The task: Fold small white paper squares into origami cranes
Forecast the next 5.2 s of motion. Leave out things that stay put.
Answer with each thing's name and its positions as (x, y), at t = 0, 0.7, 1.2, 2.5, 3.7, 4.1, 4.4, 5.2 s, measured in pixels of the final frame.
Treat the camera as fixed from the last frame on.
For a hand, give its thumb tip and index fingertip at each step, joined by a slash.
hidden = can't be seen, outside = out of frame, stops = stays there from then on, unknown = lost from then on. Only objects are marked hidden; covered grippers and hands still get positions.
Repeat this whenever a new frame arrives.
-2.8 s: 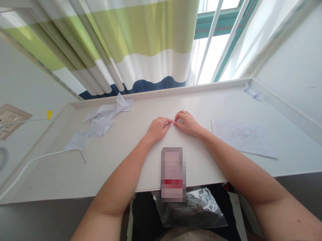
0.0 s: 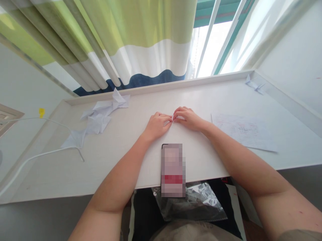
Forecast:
right hand: (174, 120)/(173, 122) (175, 120)/(174, 121) (175, 116)/(174, 116) (176, 116)/(174, 118) (176, 113)/(178, 115) (176, 113)/(178, 114) (174, 113)/(178, 114) (176, 111)/(179, 115)

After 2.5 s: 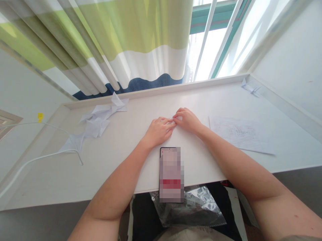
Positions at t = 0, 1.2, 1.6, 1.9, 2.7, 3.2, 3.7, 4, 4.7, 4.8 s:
right hand: (175, 119)/(172, 121) (175, 116)/(176, 118) (174, 116)/(176, 117) (172, 116)/(176, 117) (174, 115)/(177, 118) (172, 116)/(176, 116) (172, 114)/(176, 116) (174, 110)/(176, 117) (174, 115)/(176, 117) (174, 114)/(176, 117)

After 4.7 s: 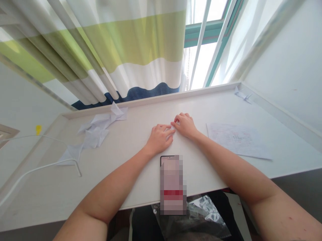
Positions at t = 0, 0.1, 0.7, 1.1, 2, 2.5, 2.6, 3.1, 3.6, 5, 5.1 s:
small folded white paper: (173, 127) (173, 127) (173, 128) (173, 126) (170, 130) (170, 127) (170, 126) (171, 125) (168, 122) (166, 127) (166, 127)
left hand: (171, 136)/(175, 132) (171, 136)/(175, 132) (171, 136)/(175, 132) (169, 136)/(173, 124) (169, 133)/(168, 131) (168, 128)/(169, 131) (167, 127)/(169, 130) (167, 126)/(170, 132) (165, 124)/(167, 120) (166, 126)/(163, 125) (164, 126)/(164, 125)
right hand: (173, 122)/(174, 124) (173, 122)/(174, 125) (174, 122)/(175, 125) (175, 120)/(175, 122) (170, 131)/(169, 130) (168, 127)/(168, 126) (168, 127)/(167, 127) (168, 127)/(171, 129) (169, 124)/(169, 119) (170, 129)/(167, 128) (170, 129)/(167, 127)

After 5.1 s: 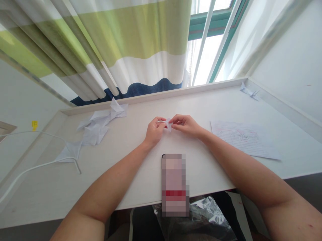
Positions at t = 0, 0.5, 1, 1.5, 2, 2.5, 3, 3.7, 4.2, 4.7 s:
small folded white paper: (168, 125) (168, 124) (168, 124) (168, 123) (169, 123) (168, 123) (169, 123) (170, 126) (171, 127) (173, 129)
left hand: (166, 124)/(165, 122) (165, 124)/(166, 122) (165, 123)/(165, 122) (166, 124)/(166, 120) (168, 123)/(166, 120) (169, 123)/(166, 121) (173, 127)/(166, 122) (170, 125)/(167, 124) (170, 126)/(168, 124) (171, 129)/(173, 127)

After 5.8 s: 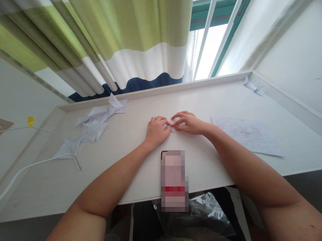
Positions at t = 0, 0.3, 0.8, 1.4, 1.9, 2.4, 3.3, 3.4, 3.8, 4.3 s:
right hand: (175, 128)/(170, 129) (176, 129)/(171, 126) (176, 131)/(172, 128) (176, 128)/(172, 126) (176, 127)/(174, 126) (176, 128)/(175, 126) (175, 123)/(174, 123) (175, 123)/(173, 121) (174, 124)/(175, 123) (175, 123)/(174, 126)

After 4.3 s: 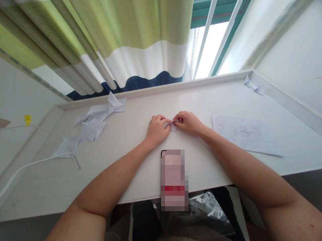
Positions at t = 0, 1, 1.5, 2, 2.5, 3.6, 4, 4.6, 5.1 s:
small folded white paper: (173, 126) (173, 122) (174, 122) (175, 121) (175, 121) (176, 119) stops
left hand: (169, 124)/(172, 123) (171, 123)/(171, 122) (173, 126)/(173, 121) (169, 123)/(172, 121) (170, 123)/(172, 120) (172, 126)/(176, 122) (172, 127)/(177, 121) stops
right hand: (175, 122)/(174, 125) (175, 122)/(176, 118) (175, 119)/(177, 119) (176, 120)/(176, 117) (174, 119)/(178, 121) (180, 117)/(178, 115) (182, 117)/(180, 115) (182, 116)/(179, 119) (182, 116)/(180, 120)

